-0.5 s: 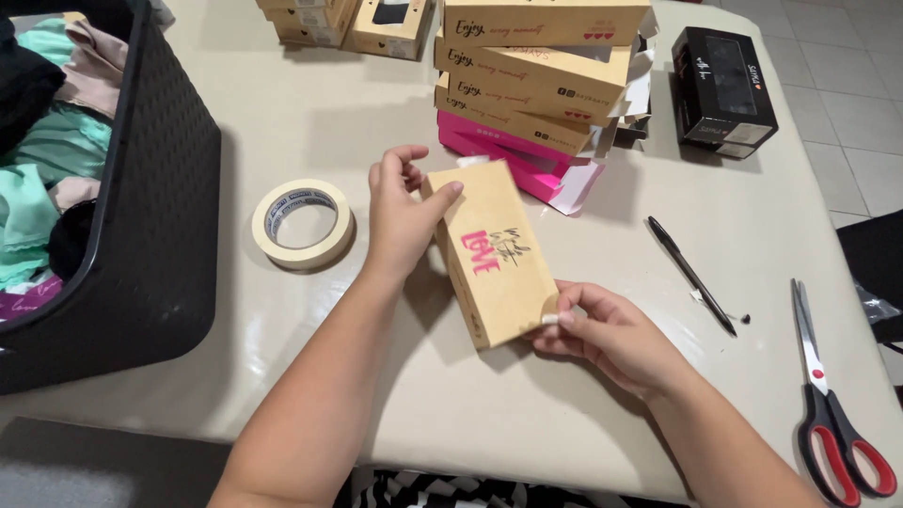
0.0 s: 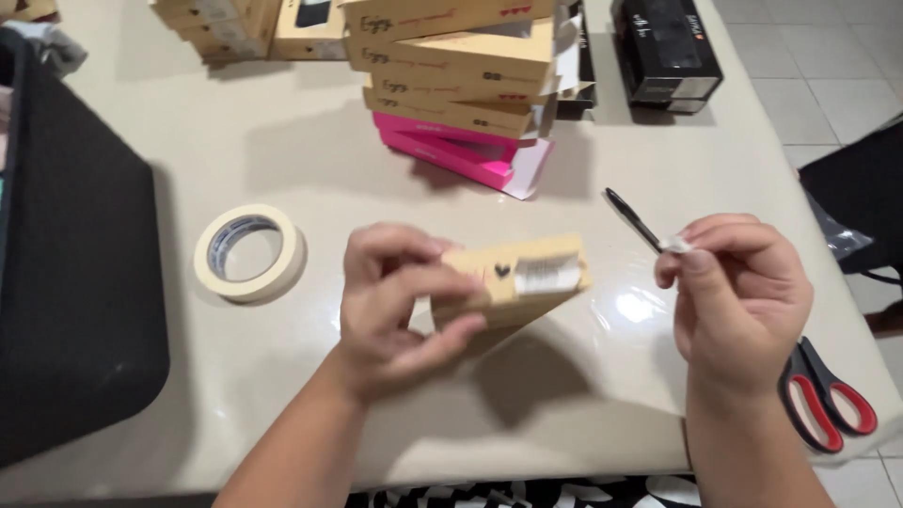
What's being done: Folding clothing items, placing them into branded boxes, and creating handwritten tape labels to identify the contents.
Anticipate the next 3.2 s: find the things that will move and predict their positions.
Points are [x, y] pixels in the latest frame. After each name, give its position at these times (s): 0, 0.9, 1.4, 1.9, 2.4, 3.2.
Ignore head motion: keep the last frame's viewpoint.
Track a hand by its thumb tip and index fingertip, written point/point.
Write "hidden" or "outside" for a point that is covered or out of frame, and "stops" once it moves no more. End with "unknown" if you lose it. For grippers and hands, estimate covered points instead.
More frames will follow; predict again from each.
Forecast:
kraft cardboard box with window: [505, 289] [515, 340] [515, 335] [513, 334] [512, 339] [510, 343]
small piece of masking tape: [676, 246] [587, 382] [591, 399] [590, 392] [585, 391] hidden
left hand: [478, 316]/[467, 288] [569, 410]/[554, 409] [552, 431]/[561, 418] [558, 418]/[573, 415] [561, 412]/[577, 417] [529, 407]/[559, 393]
right hand: [688, 247]/[698, 253] [601, 374]/[612, 371] [597, 395]/[608, 396] [620, 434]/[606, 386] [597, 384]/[600, 385] [581, 366]/[619, 356]

